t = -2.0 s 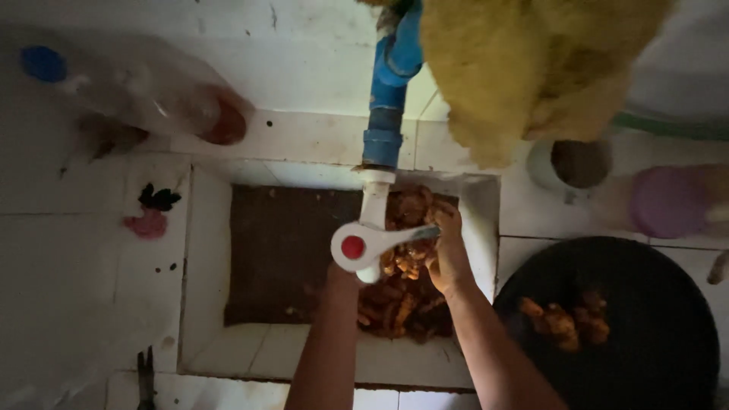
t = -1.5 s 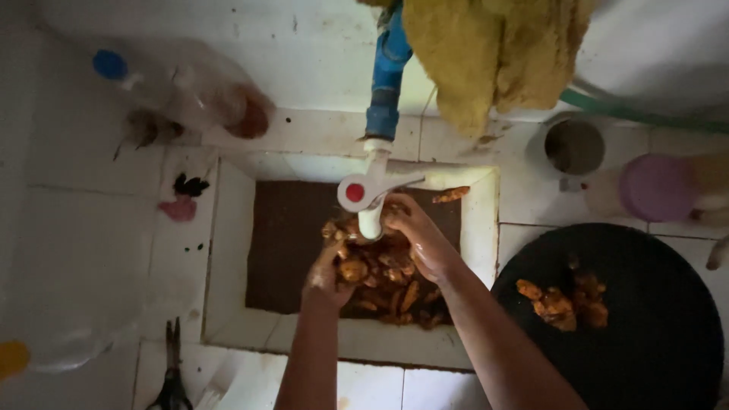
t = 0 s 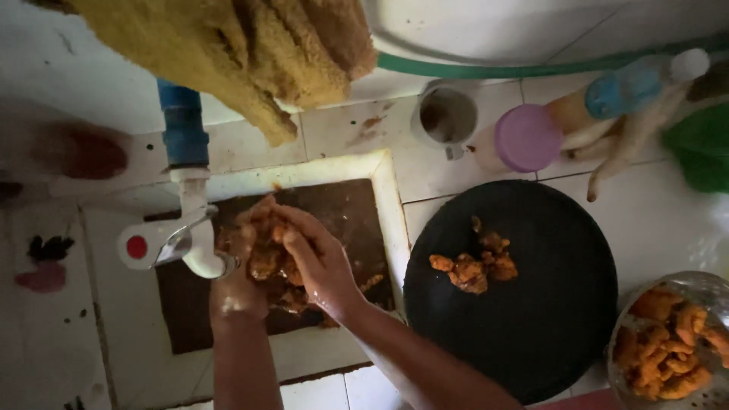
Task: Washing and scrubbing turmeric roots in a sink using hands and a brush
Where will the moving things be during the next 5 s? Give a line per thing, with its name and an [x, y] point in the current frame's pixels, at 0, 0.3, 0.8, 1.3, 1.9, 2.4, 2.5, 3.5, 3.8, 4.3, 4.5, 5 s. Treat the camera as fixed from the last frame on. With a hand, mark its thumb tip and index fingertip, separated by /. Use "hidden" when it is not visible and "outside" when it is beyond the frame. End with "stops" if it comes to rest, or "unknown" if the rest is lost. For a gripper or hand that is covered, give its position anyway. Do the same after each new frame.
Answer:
bunch of knobby turmeric roots: [271, 253] [251, 271] [429, 295] [472, 317] [483, 315] stops
bunch of slender turmeric roots: hidden hidden [327, 293] [327, 293] [327, 293] [311, 295] [308, 294] [302, 236] [263, 267] [238, 282] [281, 253] [282, 219]
left hand: [291, 253]/[303, 248] [291, 266]/[291, 258] [414, 282]/[411, 280] [384, 327]/[399, 320] [259, 280]/[236, 286] [254, 294]/[234, 285] [266, 291]/[248, 283] [296, 254]/[285, 228] [232, 255]/[242, 228] [237, 273]/[222, 251] [288, 257]/[255, 237] [272, 220]/[262, 186]
right hand: [283, 230]/[270, 206] [264, 237]/[246, 224] [432, 289]/[416, 260] [442, 300]/[444, 312] [331, 251]/[345, 248] [332, 259]/[341, 256] [330, 262]/[335, 256] [341, 196]/[303, 195] [287, 223]/[273, 204] [240, 237]/[238, 216] [274, 240]/[275, 208] [289, 187]/[281, 171]

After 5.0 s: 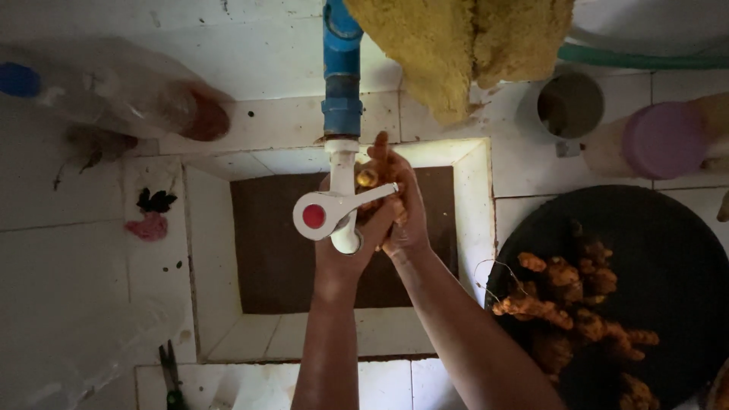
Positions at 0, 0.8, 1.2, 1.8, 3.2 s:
bunch of slender turmeric roots: [376, 199] [527, 283] [570, 293] [582, 278] [582, 278]
left hand: [390, 201]/[376, 164] [548, 315]/[526, 299] [519, 336]/[512, 325] [268, 196]/[251, 211] [370, 180]/[383, 177]
right hand: [395, 167]/[380, 149] [551, 289]/[543, 256] [618, 297]/[648, 265] [436, 199]/[416, 194] [434, 162]/[424, 153]

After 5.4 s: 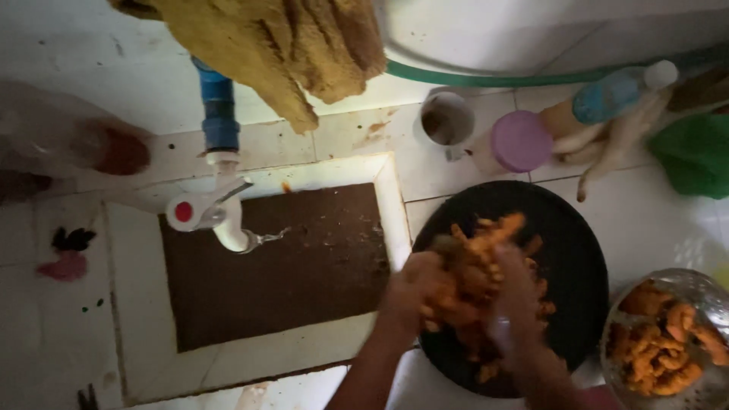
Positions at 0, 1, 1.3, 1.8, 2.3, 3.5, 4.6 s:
bunch of orange turmeric roots: [469, 273] [499, 266] [493, 262] stops
blue scrub brush with yellow bristles: hidden hidden hidden hidden [247, 337] hidden [290, 409]
left hand: [441, 278]/[434, 274] [296, 299]/[291, 289] [297, 310]/[288, 289] [268, 325]/[241, 297] [269, 356]/[239, 326] [274, 259]/[260, 239] [215, 263]/[200, 261]
right hand: [504, 260]/[490, 248] [432, 252]/[440, 225] [310, 269]/[313, 242] [325, 310]/[314, 307] [294, 278]/[299, 262] [290, 252]/[283, 235] [331, 240]/[339, 234]

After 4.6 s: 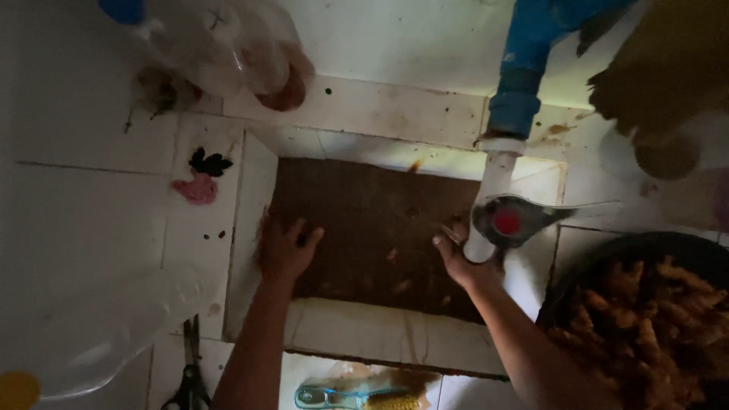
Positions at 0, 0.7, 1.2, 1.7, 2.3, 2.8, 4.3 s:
bunch of small turmeric roots: hidden [409, 295] [436, 272] [430, 217] [428, 269] [479, 233] [677, 348]
left hand: [326, 229]/[305, 220] [403, 251]/[389, 252] [423, 229]/[399, 232] [379, 197]/[369, 183] [384, 251]/[386, 238] [425, 233]/[423, 199] [577, 328]/[591, 285]
right hand: [441, 237]/[446, 232] [420, 261]/[417, 261] [447, 233]/[442, 226] [454, 206]/[455, 190] [432, 269]/[434, 252] [469, 250]/[467, 229] [641, 321]/[641, 283]

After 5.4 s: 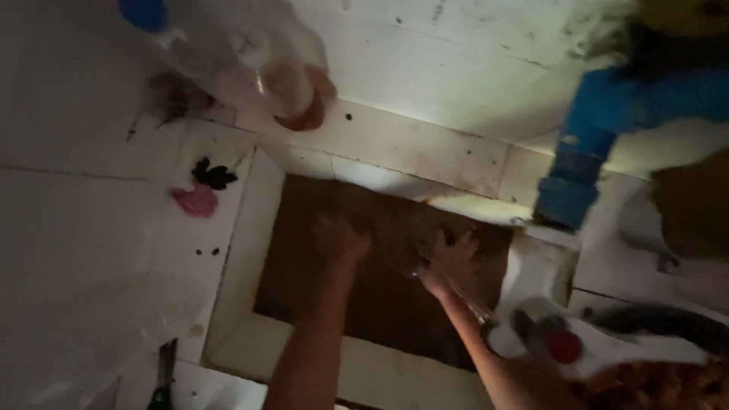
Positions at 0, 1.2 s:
left hand: [363, 224]/[337, 205] [342, 243]/[314, 235]
right hand: [413, 251]/[446, 229] [440, 232]/[413, 218]

